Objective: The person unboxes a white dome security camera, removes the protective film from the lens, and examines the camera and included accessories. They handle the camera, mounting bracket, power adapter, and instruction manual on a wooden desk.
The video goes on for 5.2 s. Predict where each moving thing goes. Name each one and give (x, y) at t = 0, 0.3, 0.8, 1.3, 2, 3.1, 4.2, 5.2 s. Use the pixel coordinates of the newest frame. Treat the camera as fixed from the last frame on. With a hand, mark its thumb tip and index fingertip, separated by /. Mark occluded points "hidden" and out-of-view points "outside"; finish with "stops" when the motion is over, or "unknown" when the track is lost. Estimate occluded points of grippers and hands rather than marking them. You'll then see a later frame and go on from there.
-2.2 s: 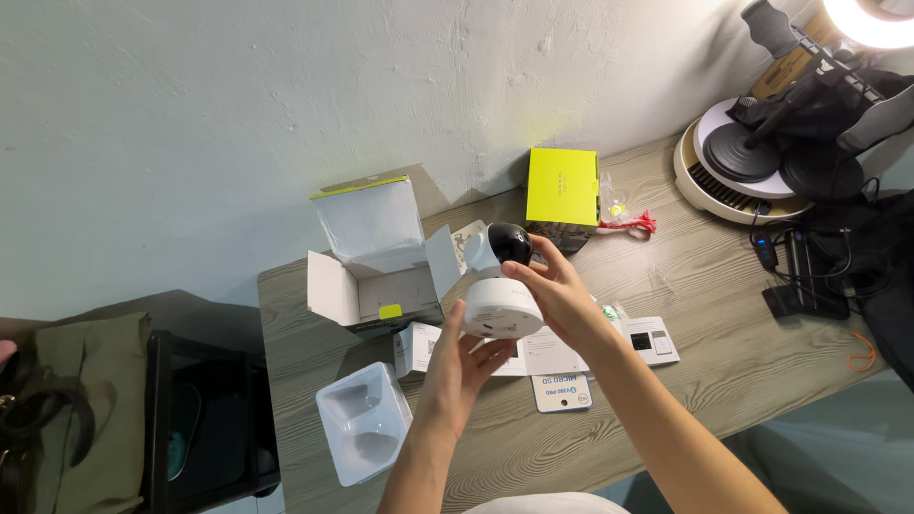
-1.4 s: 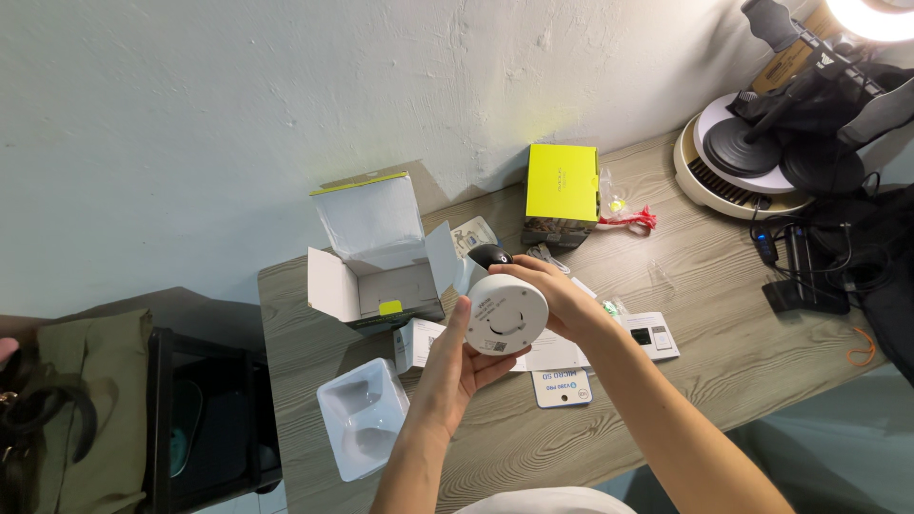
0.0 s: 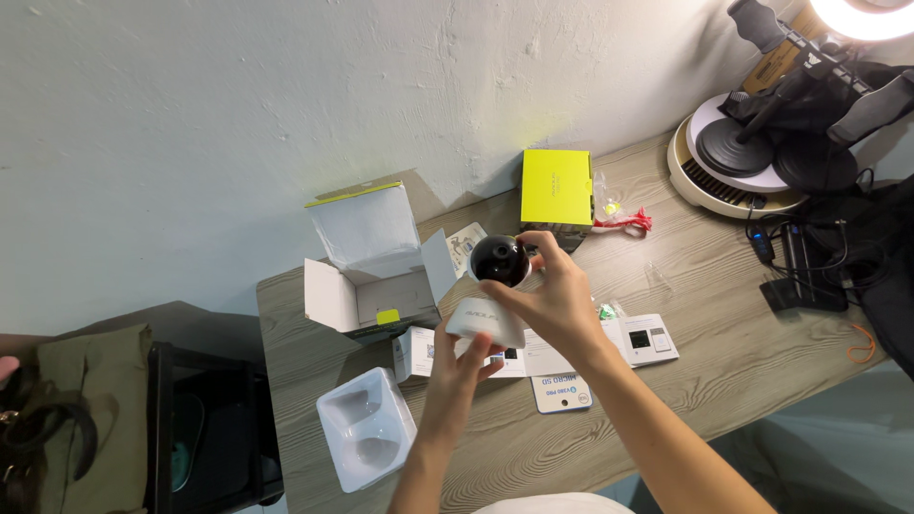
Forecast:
left hand: (480, 333)/(474, 312) (448, 320)/(495, 320) (439, 313)/(527, 331) (450, 321)/(497, 324) (477, 325)/(506, 338) (496, 357)/(448, 308) (500, 359)/(471, 311) (470, 346)/(462, 318)
right hand: (484, 285)/(518, 235) (489, 280)/(499, 236) (506, 280)/(500, 253) (496, 275)/(499, 258) (501, 274)/(481, 287) (500, 310)/(495, 241) (511, 303)/(486, 281) (493, 319)/(503, 288)

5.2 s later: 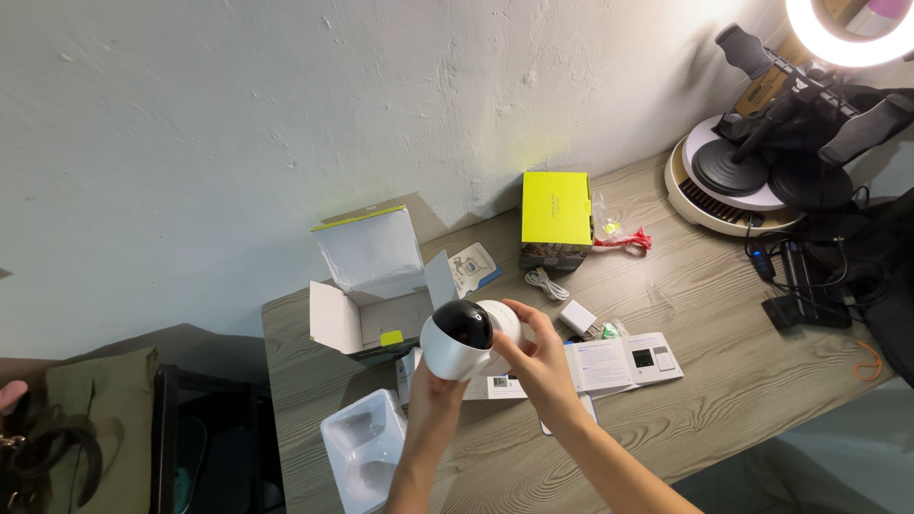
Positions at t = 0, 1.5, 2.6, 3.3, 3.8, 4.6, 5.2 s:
left hand: (472, 364)/(465, 336) (442, 334)/(476, 331) (449, 340)/(477, 348) (443, 345)/(468, 348) (448, 341)/(476, 353) (485, 349)/(482, 344) (456, 355)/(482, 352)
right hand: (494, 336)/(504, 306) (492, 341)/(489, 301) (493, 331)/(489, 310) (492, 360)/(494, 319) (483, 352)/(488, 319) (512, 327)/(500, 329) (494, 348)/(505, 308)

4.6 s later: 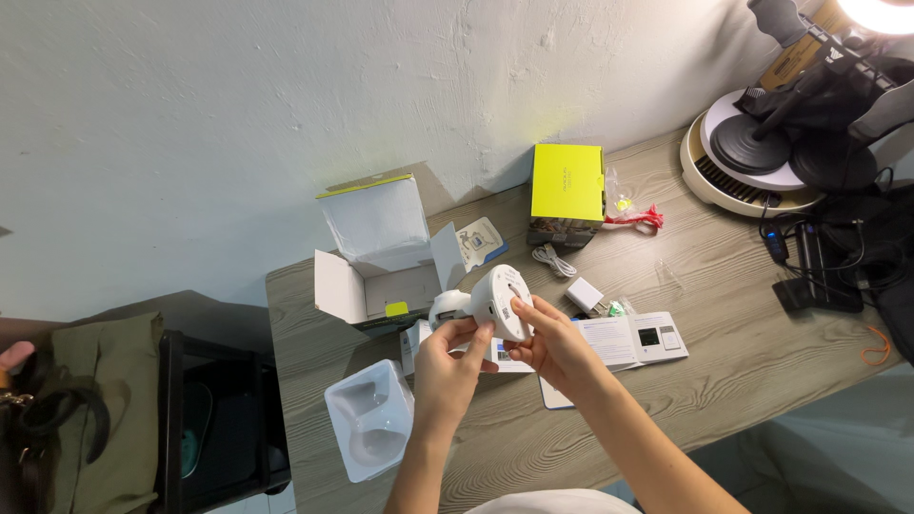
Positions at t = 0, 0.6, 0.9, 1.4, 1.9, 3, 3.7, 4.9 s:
left hand: (491, 323)/(487, 319) (460, 329)/(487, 327) (456, 326)/(481, 320) (471, 314)/(483, 309) (437, 310)/(476, 315) (473, 322)/(455, 304) (468, 321)/(465, 295) (473, 317)/(467, 299)
right hand: (519, 302)/(506, 304) (501, 323)/(513, 283) (498, 332)/(506, 283) (487, 340)/(505, 291) (515, 318)/(502, 303) (532, 300)/(497, 310) (533, 301)/(498, 315) (496, 352)/(492, 333)

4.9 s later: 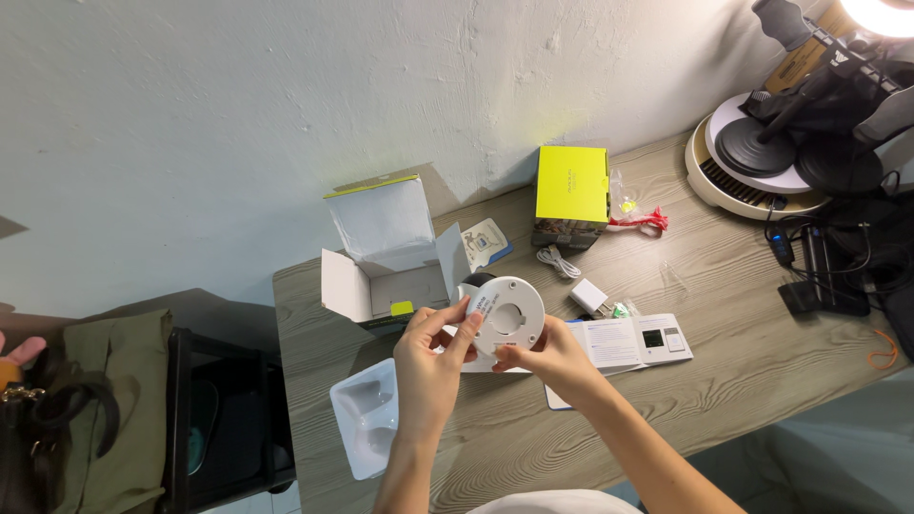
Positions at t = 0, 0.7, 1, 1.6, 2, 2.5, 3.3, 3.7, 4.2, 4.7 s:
left hand: (479, 315)/(474, 297) (456, 313)/(460, 303) (479, 325)/(462, 310) (470, 333)/(455, 310) (483, 338)/(473, 314) (443, 329)/(481, 314) (502, 364)/(480, 314) (512, 357)/(474, 305) (520, 339)/(467, 294) (491, 322)/(453, 284)
right hand: (501, 351)/(497, 332) (504, 332)/(492, 313) (502, 333)/(500, 299) (497, 344)/(497, 297) (496, 358)/(498, 301) (506, 343)/(499, 300) (501, 338)/(492, 311) (496, 345)/(516, 265) (517, 317)/(521, 265) (513, 336)/(527, 260)

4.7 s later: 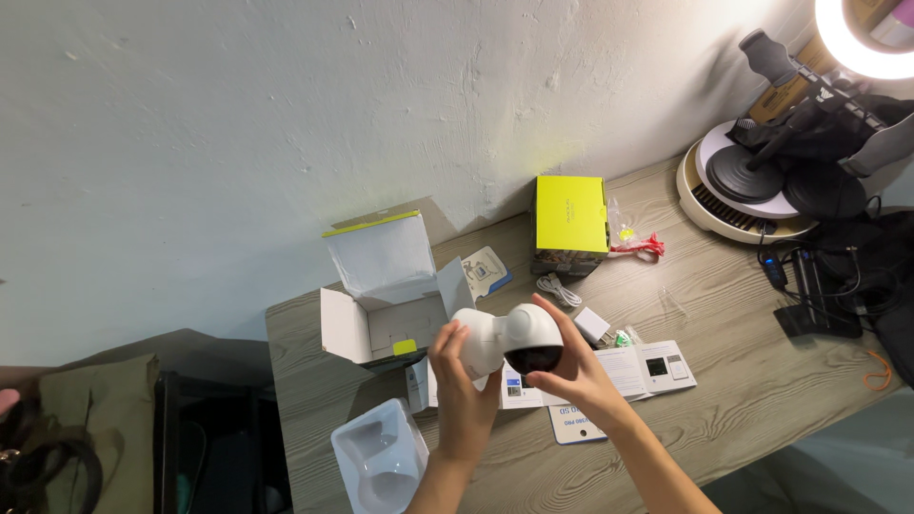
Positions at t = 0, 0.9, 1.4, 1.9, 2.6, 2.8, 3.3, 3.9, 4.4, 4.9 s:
left hand: (501, 362)/(462, 327) (510, 375)/(481, 337) (430, 380)/(430, 355) (460, 360)/(466, 342) (524, 344)/(522, 319) (525, 347)/(523, 321) (520, 392)/(500, 331) (468, 418)/(450, 404) (480, 423)/(465, 399) (488, 435)/(474, 396)
right hand: (527, 382)/(534, 299) (537, 334)/(531, 309) (528, 310)/(544, 289) (521, 306)/(532, 291) (586, 365)/(578, 362) (601, 407)/(594, 399) (588, 401)/(584, 351) (628, 385)/(622, 336) (639, 386)/(633, 334) (652, 384)/(641, 340)

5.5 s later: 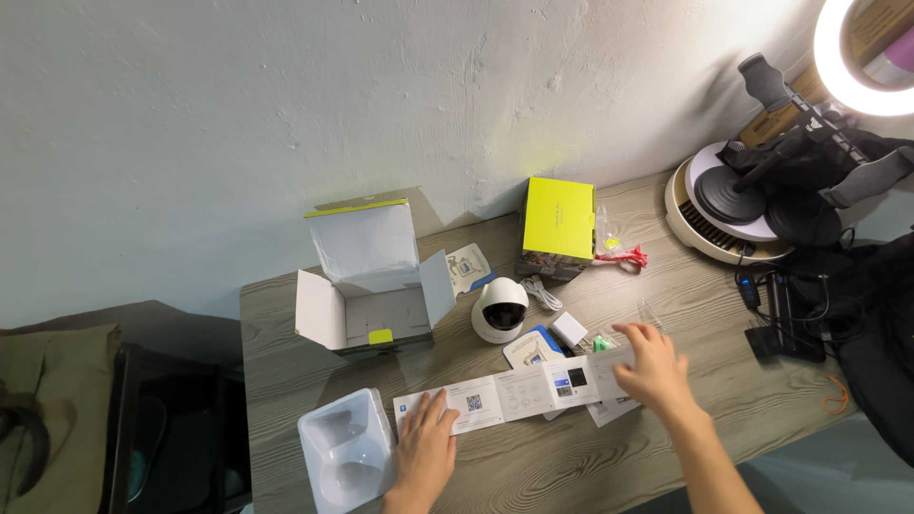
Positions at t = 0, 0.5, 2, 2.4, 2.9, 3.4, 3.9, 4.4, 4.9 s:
left hand: (452, 438)/(454, 417) (457, 435)/(460, 406) (471, 274)/(481, 257) (444, 282)/(477, 281) (459, 295)/(492, 293) (389, 350)/(382, 328) (356, 316)/(371, 306) (331, 317)/(349, 316) (315, 319)/(333, 327)
right hand: (621, 368)/(618, 329) (534, 363)/(563, 344) (582, 305)/(556, 307) (512, 343)/(561, 272) (541, 331)/(557, 298) (608, 334)/(567, 355) (593, 336)/(543, 365) (573, 345)/(534, 373) (574, 337)/(525, 372)

